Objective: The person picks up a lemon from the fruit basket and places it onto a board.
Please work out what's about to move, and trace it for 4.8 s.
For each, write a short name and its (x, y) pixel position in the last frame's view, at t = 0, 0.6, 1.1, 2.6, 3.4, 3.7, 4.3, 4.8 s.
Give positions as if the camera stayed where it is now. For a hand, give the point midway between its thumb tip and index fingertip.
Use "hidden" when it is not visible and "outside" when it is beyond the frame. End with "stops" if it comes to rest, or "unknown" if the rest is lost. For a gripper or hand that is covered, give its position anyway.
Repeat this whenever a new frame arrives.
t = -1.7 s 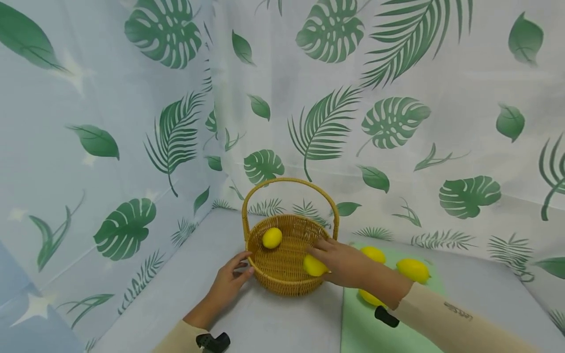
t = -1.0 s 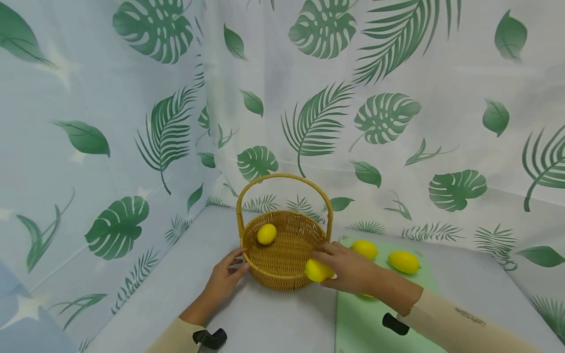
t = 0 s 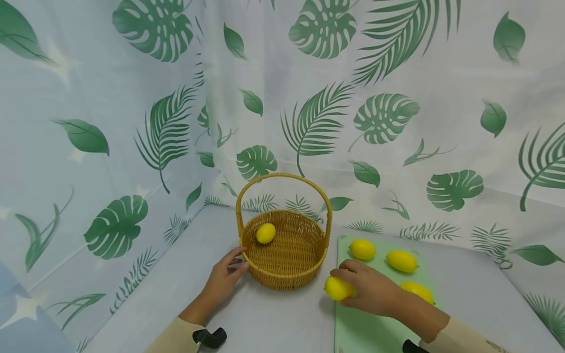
yellow lemon: (341, 287) (353, 298) (357, 310) (374, 320) stops
right hand: (344, 289) (355, 299) (359, 310) (373, 320) (375, 324) (376, 324) (374, 324) (366, 314)

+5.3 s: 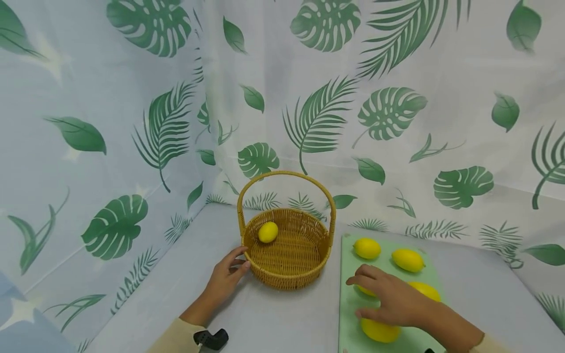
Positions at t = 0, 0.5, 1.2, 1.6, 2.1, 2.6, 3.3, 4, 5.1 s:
yellow lemon: (268, 232) (268, 232) (268, 232) (268, 232) (268, 232) (268, 232) (268, 233) (268, 232) (275, 247)
right hand: (358, 300) (336, 284) (318, 261) (306, 254) (294, 251) (286, 245) (282, 241) (282, 245) (280, 249)

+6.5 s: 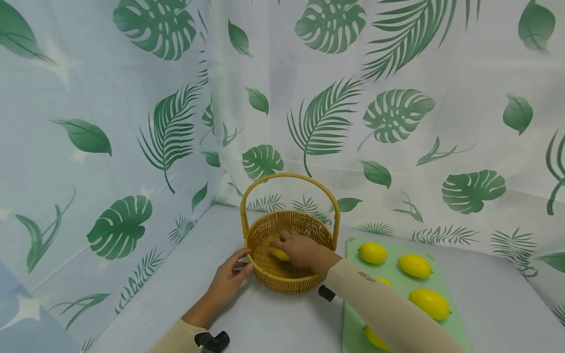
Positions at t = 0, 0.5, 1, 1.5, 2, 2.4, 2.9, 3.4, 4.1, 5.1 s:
yellow lemon: (282, 253) (281, 253) (285, 255) (290, 255) (296, 260) (302, 260) (309, 258) (318, 257) (340, 267) (365, 273)
right hand: (289, 250) (291, 251) (291, 250) (295, 251) (304, 256) (311, 257) (317, 253) (325, 253) (348, 263) (374, 272)

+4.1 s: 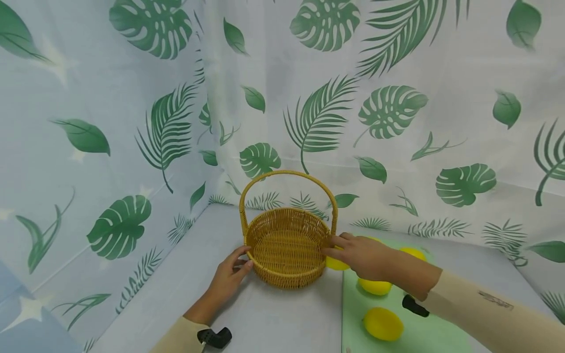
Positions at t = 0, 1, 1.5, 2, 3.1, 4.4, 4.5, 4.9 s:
yellow lemon: (338, 261) (363, 266) (386, 272) (405, 284) (433, 315) (439, 338) stops
right hand: (346, 257) (372, 266) (395, 272) (410, 285) (436, 320) (434, 341) stops

